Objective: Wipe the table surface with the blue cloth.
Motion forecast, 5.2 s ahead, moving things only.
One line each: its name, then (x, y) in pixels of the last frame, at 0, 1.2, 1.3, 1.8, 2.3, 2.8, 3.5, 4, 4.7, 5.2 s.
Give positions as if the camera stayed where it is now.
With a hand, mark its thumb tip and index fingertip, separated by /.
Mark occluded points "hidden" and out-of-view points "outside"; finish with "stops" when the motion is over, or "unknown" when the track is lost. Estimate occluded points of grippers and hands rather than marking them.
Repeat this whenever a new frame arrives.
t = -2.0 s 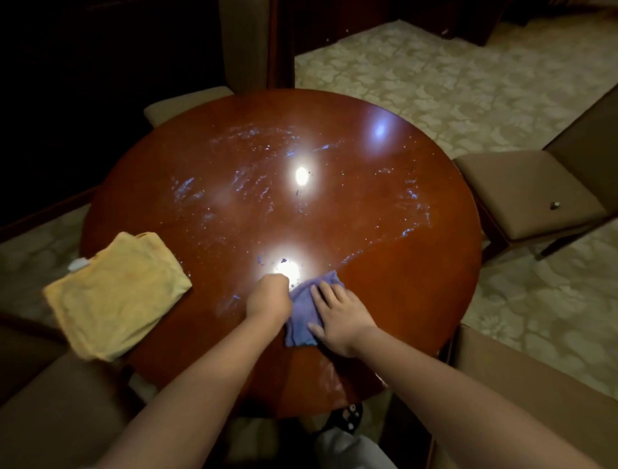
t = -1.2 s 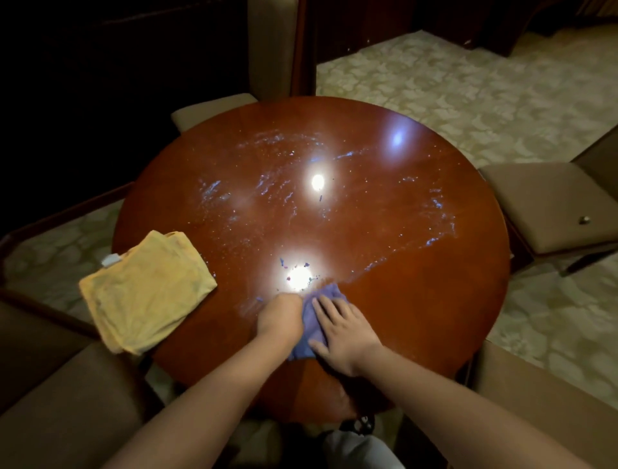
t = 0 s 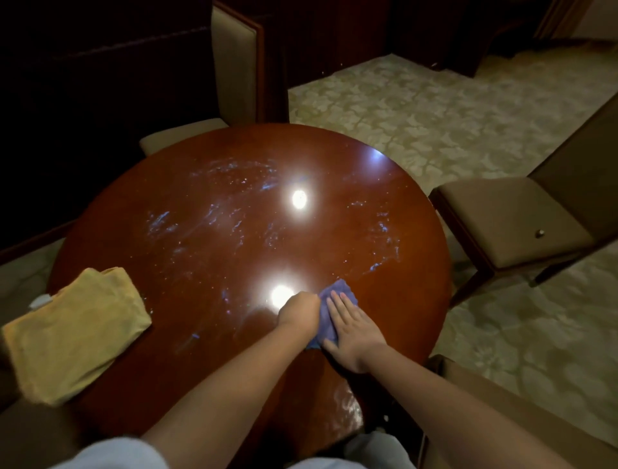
blue-purple cloth: (329, 312) (387, 275) (380, 267) (395, 268) (396, 259) (398, 260) (413, 299) (417, 275) (411, 240) (429, 284)
left hand: (305, 311)/(308, 306) (372, 264)/(363, 269) (364, 260)/(357, 264) (379, 257)/(375, 260) (384, 251)/(376, 257) (387, 258)/(384, 265) (396, 284)/(392, 286) (400, 266)/(400, 272) (395, 242)/(393, 244) (410, 282)/(409, 287)
right hand: (315, 331)/(329, 293) (390, 296)/(393, 292) (381, 290)/(381, 282) (401, 284)/(399, 278) (406, 278)/(399, 266) (401, 262)/(388, 242) (413, 316)/(424, 285) (417, 301)/(419, 295) (423, 250)/(404, 228) (435, 305)/(434, 290)

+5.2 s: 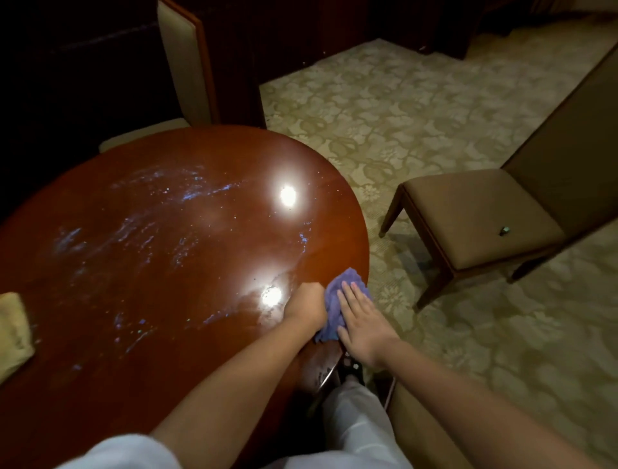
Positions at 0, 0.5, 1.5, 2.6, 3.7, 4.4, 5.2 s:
blue-purple cloth: (338, 303) (337, 299) (331, 229) (324, 251) (332, 250) (340, 231) (335, 213)
left hand: (314, 302)/(316, 306) (315, 296)/(318, 303) (318, 228)/(317, 234) (311, 253)/(311, 259) (314, 251)/(313, 255) (329, 228)/(330, 226) (331, 215)/(323, 195)
right hand: (337, 328)/(349, 308) (338, 302)/(339, 274) (330, 234)/(331, 224) (318, 250)/(327, 245) (324, 268)/(338, 262) (342, 226)/(343, 218) (344, 215)/(349, 212)

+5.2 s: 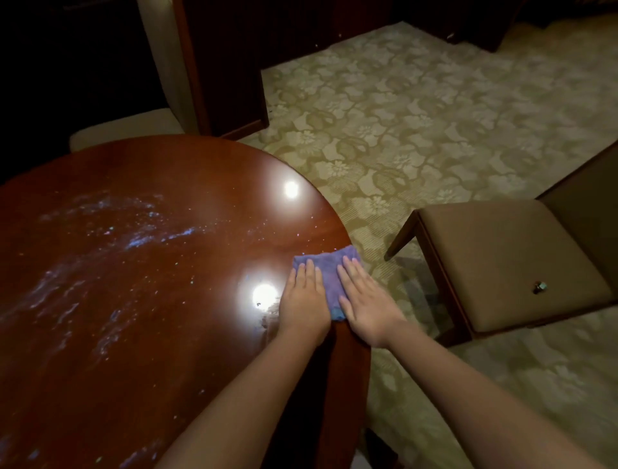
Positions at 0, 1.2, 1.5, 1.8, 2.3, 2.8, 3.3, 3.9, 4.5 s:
blue-purple cloth: (328, 282) (324, 269) (321, 263) (323, 264) (331, 284) (334, 270) (333, 261) (333, 257) (333, 262)
left hand: (323, 289)/(314, 257) (324, 283)/(310, 249) (322, 277)/(308, 242) (320, 278)/(307, 245) (337, 303)/(318, 261) (339, 287)/(318, 246) (345, 278)/(315, 245) (347, 271)/(316, 242) (347, 277)/(315, 247)
right hand: (341, 289)/(348, 277) (341, 289)/(341, 278) (331, 273)/(333, 250) (330, 270)/(329, 241) (339, 294)/(336, 258) (349, 283)/(332, 250) (348, 273)/(328, 241) (353, 270)/(349, 261) (348, 274)/(331, 252)

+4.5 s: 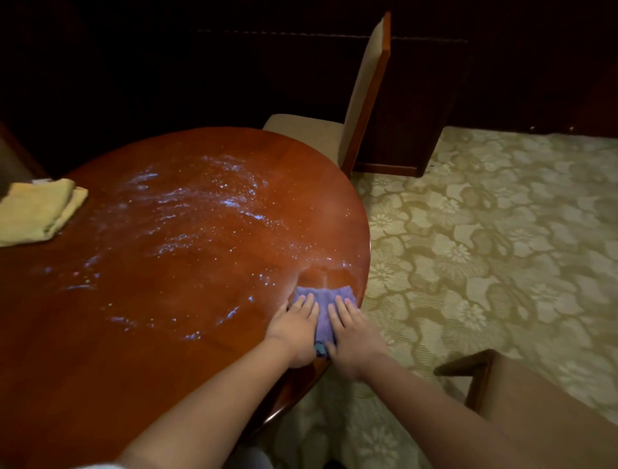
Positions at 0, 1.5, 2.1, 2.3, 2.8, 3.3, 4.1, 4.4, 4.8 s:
blue-purple cloth: (323, 318) (294, 331) (320, 335) (326, 315) (345, 301) (342, 280) (343, 277) (334, 256) (325, 249)
left hand: (319, 339)/(320, 295) (284, 366)/(288, 313) (313, 343)/(317, 316) (317, 332)/(323, 300) (349, 322)/(343, 289) (346, 295)/(341, 274) (332, 286)/(339, 264) (330, 272)/(329, 244) (328, 263)/(322, 242)
right hand: (322, 337)/(335, 311) (295, 358)/(309, 332) (323, 372)/(335, 354) (330, 336)/(339, 303) (355, 317)/(356, 283) (348, 287)/(351, 260) (356, 271)/(348, 258) (343, 251)/(331, 230) (339, 243)/(322, 230)

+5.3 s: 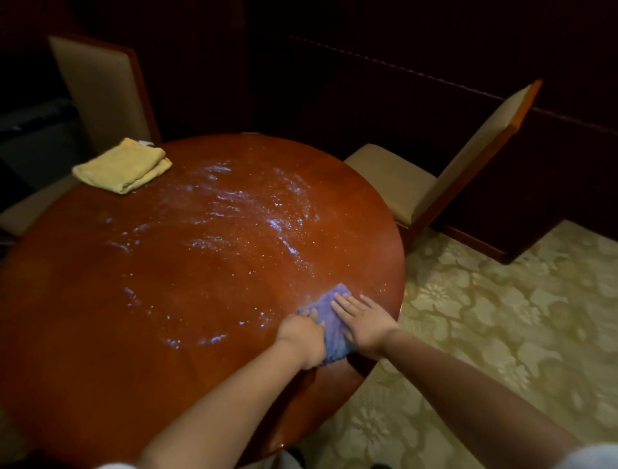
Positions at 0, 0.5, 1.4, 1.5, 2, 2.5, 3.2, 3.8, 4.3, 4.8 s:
blue-purple cloth: (329, 324) (324, 325) (324, 324) (319, 316) (341, 345) (349, 323) (370, 337) (372, 297) (385, 306) (341, 277)
left hand: (322, 335)/(323, 312) (313, 351)/(313, 314) (317, 335)/(311, 313) (317, 328)/(309, 308) (343, 357)/(332, 352) (347, 336)/(338, 317) (364, 348)/(359, 337) (373, 307)/(363, 294) (386, 315)/(377, 299) (351, 281)/(335, 268)
right hand: (339, 324)/(333, 297) (334, 323)/(321, 298) (333, 322)/(318, 298) (327, 314)/(311, 290) (354, 348)/(335, 320) (363, 323)/(347, 294) (384, 341)/(374, 311) (383, 299)/(374, 272) (393, 304)/(384, 279) (350, 270)/(335, 252)

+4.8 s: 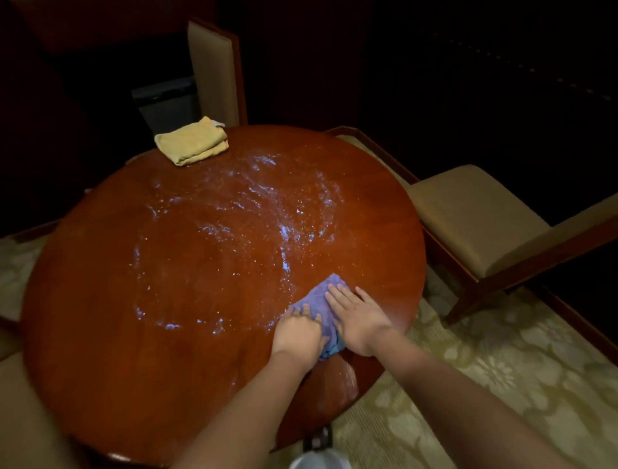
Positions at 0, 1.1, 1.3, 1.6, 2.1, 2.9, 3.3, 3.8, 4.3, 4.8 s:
blue-purple cloth: (319, 315) (380, 338) (375, 323) (350, 286) (343, 273) (404, 302) (383, 275) (354, 249) (380, 314) (329, 394)
left hand: (324, 326)/(318, 302) (384, 351)/(366, 335) (371, 341)/(360, 310) (348, 300)/(337, 277) (340, 288)/(329, 266) (408, 325)/(391, 299) (386, 301)/(372, 272) (356, 269)/(345, 247) (384, 342)/(365, 312) (324, 425)/(305, 390)
right hand: (332, 313)/(327, 285) (393, 340)/(376, 311) (382, 324)/(371, 293) (358, 285)/(345, 259) (352, 273)/(340, 250) (416, 300)/(393, 276) (392, 271)/(374, 249) (365, 248)/(349, 228) (390, 317)/(367, 292) (352, 392)/(316, 370)

